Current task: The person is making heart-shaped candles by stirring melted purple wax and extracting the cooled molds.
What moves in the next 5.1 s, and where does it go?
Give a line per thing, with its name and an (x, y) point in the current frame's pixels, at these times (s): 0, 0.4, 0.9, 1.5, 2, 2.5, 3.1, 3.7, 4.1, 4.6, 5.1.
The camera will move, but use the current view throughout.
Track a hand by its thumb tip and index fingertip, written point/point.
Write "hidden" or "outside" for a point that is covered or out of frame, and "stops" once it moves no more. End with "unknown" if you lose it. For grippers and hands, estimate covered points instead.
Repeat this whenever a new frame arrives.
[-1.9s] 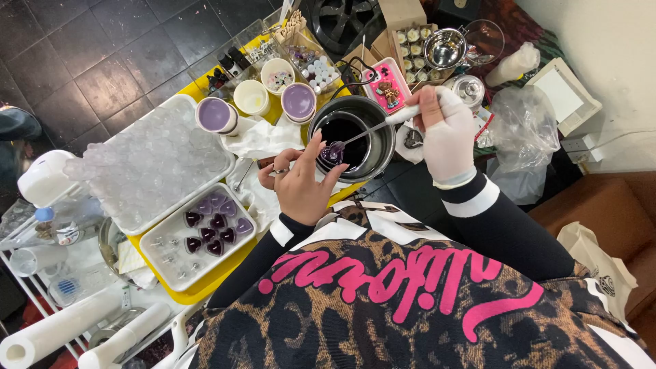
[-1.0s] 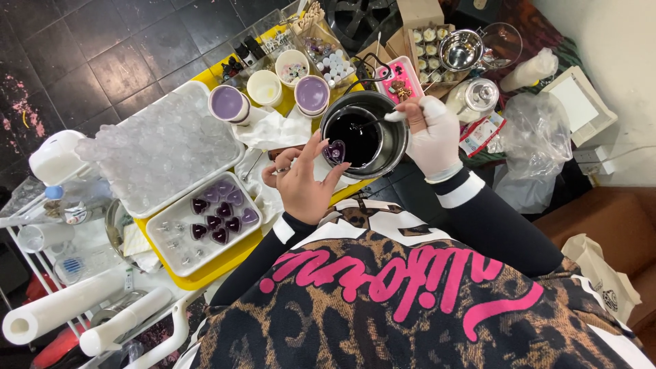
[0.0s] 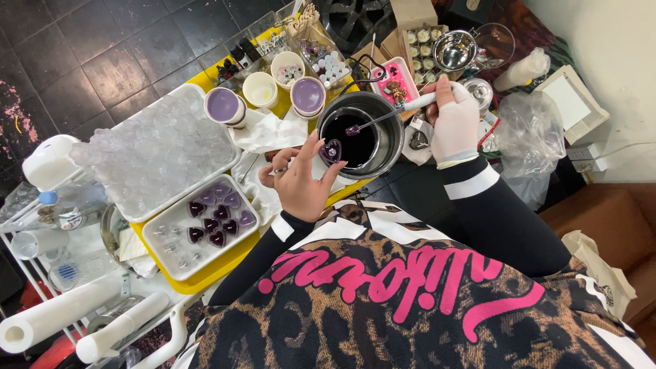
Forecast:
heart-shaped candle mold with purple wax: (331, 151) (339, 150) (335, 149) (328, 152) (326, 156) (332, 157) (331, 157) (321, 160) (316, 163) (321, 161) (331, 161)
long metal spoon with white handle: (398, 112) (396, 116) (382, 129) (378, 120) (381, 120) (389, 114) (373, 131) (379, 113) (363, 127) (376, 114) (379, 120)
left hand: (340, 164)/(312, 132) (349, 162)/(325, 129) (345, 160)/(319, 129) (339, 166)/(310, 134) (336, 168)/(307, 139) (343, 167)/(315, 137) (343, 168)/(315, 137) (334, 173)/(306, 143) (331, 176)/(308, 154) (334, 174)/(313, 153) (344, 170)/(323, 149)
right hand: (446, 77)/(426, 93) (451, 77)/(429, 94) (424, 119)/(412, 119) (406, 99)/(396, 107) (417, 81)/(403, 98) (439, 67)/(422, 84) (413, 110)/(404, 114) (417, 85)/(404, 96) (385, 92)/(375, 108) (416, 74)/(400, 90) (422, 75)/(405, 94)

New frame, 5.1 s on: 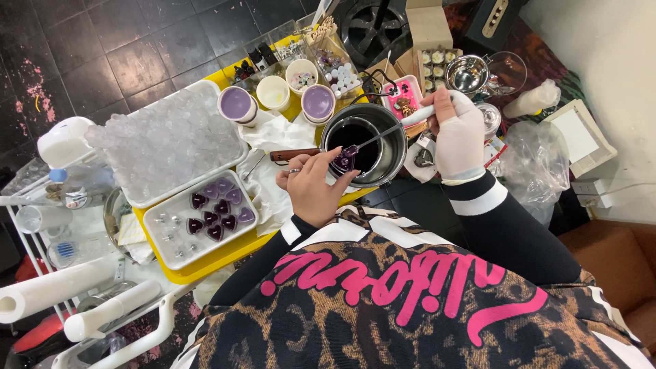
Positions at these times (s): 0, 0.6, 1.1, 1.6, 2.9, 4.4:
heart-shaped candle mold with purple wax: (344, 162) (342, 162) (329, 161) (325, 164) (335, 159) (330, 163)
long metal spoon with white handle: (396, 127) (388, 139) (380, 128) (379, 132) (382, 136) (392, 128)
left hand: (356, 173)/(338, 150) (354, 173)/(335, 151) (341, 175)/(321, 152) (338, 177)/(317, 155) (348, 170)/(328, 147) (341, 177)/(322, 152)
right hand: (442, 89)/(423, 105) (434, 123)/(423, 128) (407, 117)/(401, 121) (411, 99)/(396, 113) (427, 125)/(416, 129) (435, 92)/(419, 108)

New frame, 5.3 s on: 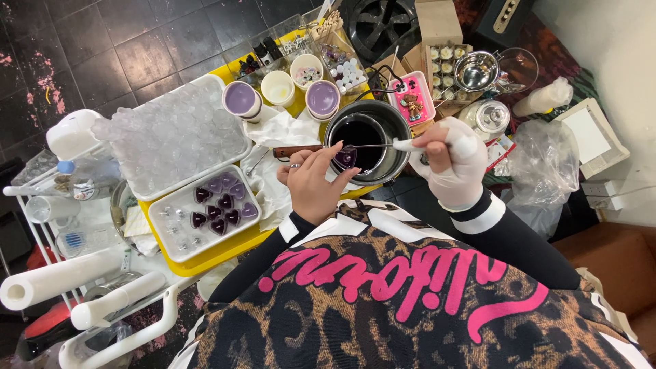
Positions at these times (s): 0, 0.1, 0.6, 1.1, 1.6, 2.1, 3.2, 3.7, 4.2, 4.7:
heart-shaped candle mold with purple wax: (346, 157) (346, 157) (337, 163) (335, 162) (343, 156) (344, 158) (325, 163) (331, 162) (338, 159) (341, 158)
long metal spoon with white handle: (390, 146) (397, 140) (386, 124) (391, 131) (399, 118) (389, 132) (380, 127) (393, 120) (394, 122) (382, 132)
left hand: (357, 170)/(340, 144) (356, 172)/(340, 146) (349, 177)/(329, 148) (345, 178)/(322, 144) (352, 169)/(333, 135) (355, 172)/(329, 135) (338, 179)/(318, 155) (344, 178)/(324, 154) (350, 174)/(331, 150) (351, 174)/(332, 149)
right hand: (427, 146)/(423, 142) (449, 134)/(438, 136) (418, 104)/(404, 112) (428, 96)/(415, 110) (451, 76)/(433, 94) (429, 112)/(416, 118) (403, 96)/(394, 112) (434, 81)/(419, 97) (439, 78)/(424, 95) (424, 112)/(412, 115)

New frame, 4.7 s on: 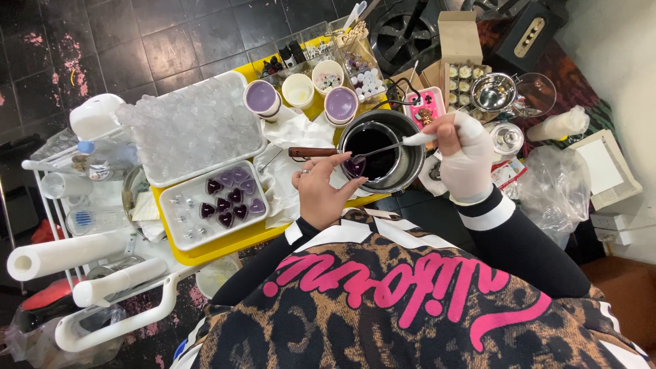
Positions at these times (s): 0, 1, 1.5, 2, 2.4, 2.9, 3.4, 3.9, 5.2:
heart-shaped candle mold with purple wax: (355, 166) (341, 170) (344, 165) (357, 164) (363, 165) (358, 165) (353, 169) stops
long metal spoon with white handle: (400, 145) (392, 135) (405, 131) (419, 128) (413, 138) (423, 127) (397, 140) (410, 135) (413, 135)
left hand: (364, 182)/(347, 156) (352, 187)/(335, 165) (354, 182)/(336, 160) (366, 179)/(348, 154) (373, 181)/(355, 153) (367, 183)/(344, 144) (363, 187)/(334, 143) (360, 185)/(335, 141) (358, 186)/(331, 146)
right hand: (443, 128)/(430, 131) (416, 104)/(407, 118) (443, 95)/(428, 111) (471, 90)/(452, 105) (456, 106)/(439, 120) (484, 107)/(464, 115) (423, 111)/(413, 124) (453, 103)/(437, 116) (468, 115)/(449, 124)

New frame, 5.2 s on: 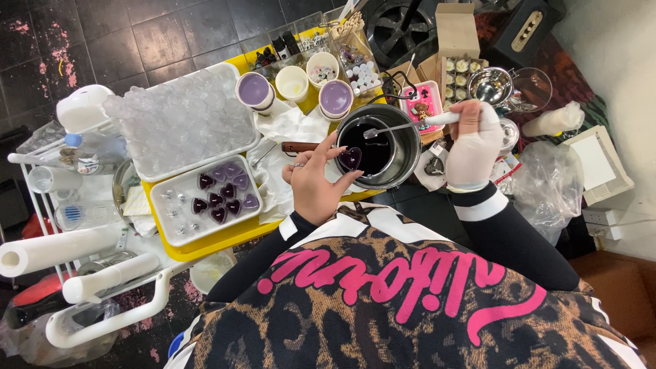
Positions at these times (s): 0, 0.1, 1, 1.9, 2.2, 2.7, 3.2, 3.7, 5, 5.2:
heart-shaped candle mold with purple wax: (350, 158) (349, 158) (344, 157) (345, 162) (339, 160) (335, 159) (340, 158) (343, 161) (320, 175) (312, 187)
long metal spoon with white handle: (416, 123) (410, 123) (405, 120) (389, 149) (404, 127) (386, 128) (404, 122) (392, 139) (376, 142) (373, 147)
left hand: (360, 176)/(333, 134) (358, 175)/(330, 132) (353, 175)/(325, 134) (355, 179)/(327, 136) (351, 178)/(321, 135) (345, 178)/(315, 136) (350, 176)/(321, 134) (352, 179)/(324, 133) (325, 196)/(300, 130) (319, 208)/(287, 145)
right hand: (472, 102)/(452, 112) (452, 106)/(438, 112) (455, 86)/(438, 101) (441, 142)/(428, 142) (463, 107)/(443, 115) (423, 100)/(410, 112) (462, 92)/(441, 104) (445, 111)/(428, 121) (399, 115)/(391, 122) (393, 118)/(387, 124)

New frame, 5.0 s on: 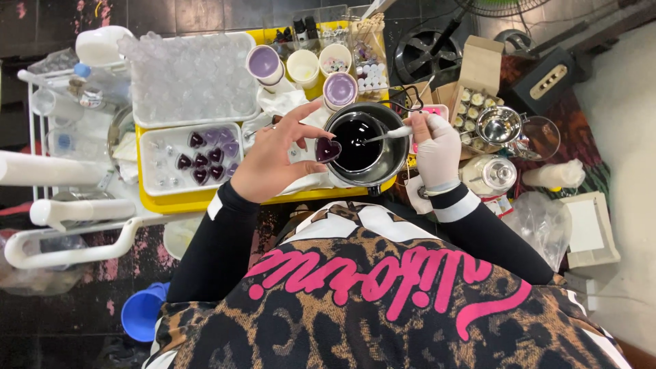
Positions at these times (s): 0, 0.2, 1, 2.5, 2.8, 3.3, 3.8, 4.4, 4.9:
heart-shaped candle mold with purple wax: (327, 150) (316, 159) (235, 165) (257, 154) (266, 151) (259, 142) (262, 144) (271, 149) (265, 141)
long metal spoon with white handle: (387, 135) (384, 141) (373, 129) stops
white paper tissue: (283, 101) (283, 101) (283, 101) (271, 110) (275, 110) (284, 115) (278, 113) (280, 109) (286, 113)
left hand: (326, 172)/(319, 101) (318, 182)/(303, 111) (247, 184)/(210, 134) (267, 175)/(243, 125) (276, 171)/(253, 120) (271, 161)/(241, 113) (273, 164)/(245, 114) (281, 169)/(255, 119) (276, 161)/(243, 114)
right hand: (415, 116)/(406, 122) (409, 119)/(402, 125) (399, 170)/(399, 176) (290, 151)/(286, 141) (293, 156)/(284, 146) (302, 165)/(302, 154) (295, 160)/(290, 150) (296, 157)/(288, 140) (302, 154)/(303, 136)

